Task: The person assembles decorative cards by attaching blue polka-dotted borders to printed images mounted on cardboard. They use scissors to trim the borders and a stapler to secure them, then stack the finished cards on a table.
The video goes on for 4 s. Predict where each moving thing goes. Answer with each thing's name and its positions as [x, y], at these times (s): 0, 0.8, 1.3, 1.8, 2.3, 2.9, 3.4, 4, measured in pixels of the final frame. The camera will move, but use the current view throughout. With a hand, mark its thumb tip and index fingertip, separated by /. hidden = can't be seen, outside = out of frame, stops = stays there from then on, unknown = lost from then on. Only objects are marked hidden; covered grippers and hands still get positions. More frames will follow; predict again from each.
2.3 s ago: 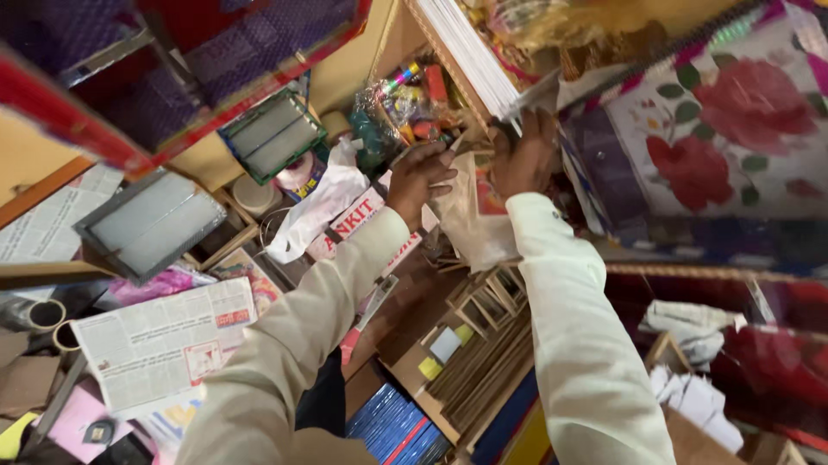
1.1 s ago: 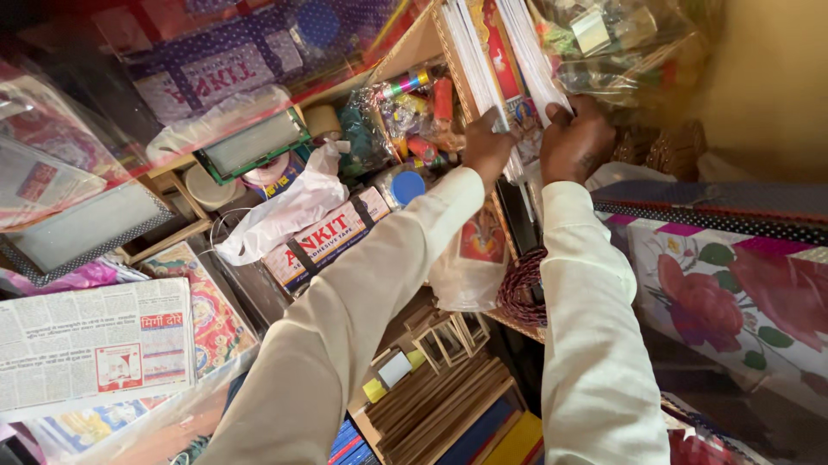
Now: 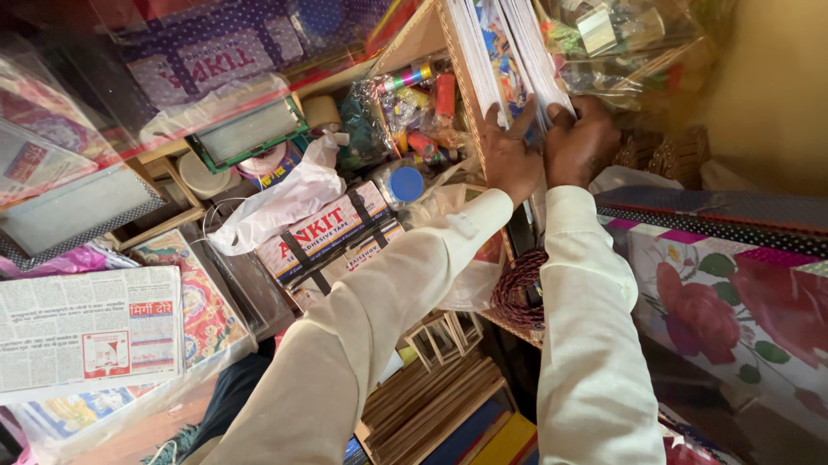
left hand: [535, 145]/[534, 98] [531, 146]/[537, 95] [527, 143]/[526, 97] [532, 128]/[539, 86] [508, 131]/[492, 94] [519, 128]/[511, 89] [512, 127]/[506, 95] [522, 126]/[519, 91]
right hand: [557, 107]/[567, 102] [553, 108]/[567, 103] [550, 110]/[563, 104] [535, 123]/[561, 96] stops

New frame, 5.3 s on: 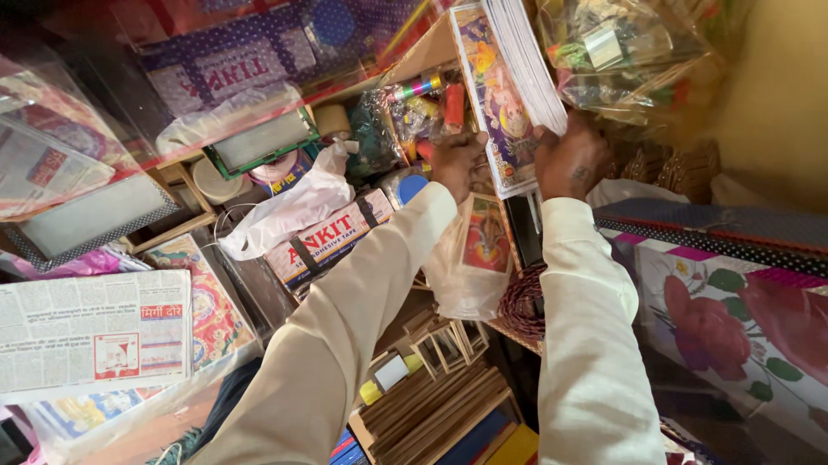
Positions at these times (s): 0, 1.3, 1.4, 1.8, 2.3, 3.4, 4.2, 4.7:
stack of printed pictures: [515, 78] [510, 68] [509, 68] [516, 81] [515, 75] [513, 78] [515, 64] [495, 68]
red and gold deity print: hidden hidden hidden hidden hidden [492, 78] [473, 126] [363, 276]
left hand: [489, 129]/[486, 137] [526, 131]/[523, 117] [528, 128]/[530, 110] [494, 140]/[490, 113] [525, 152]/[511, 112] [519, 130]/[502, 125] [471, 150]/[464, 142] [334, 301]/[337, 278]
right hand: [539, 132]/[565, 122] [539, 137]/[563, 113] [542, 141]/[563, 109] [543, 136]/[565, 116] [537, 139]/[562, 117] [532, 140]/[563, 125] [528, 138]/[554, 114] [499, 144]/[542, 110]

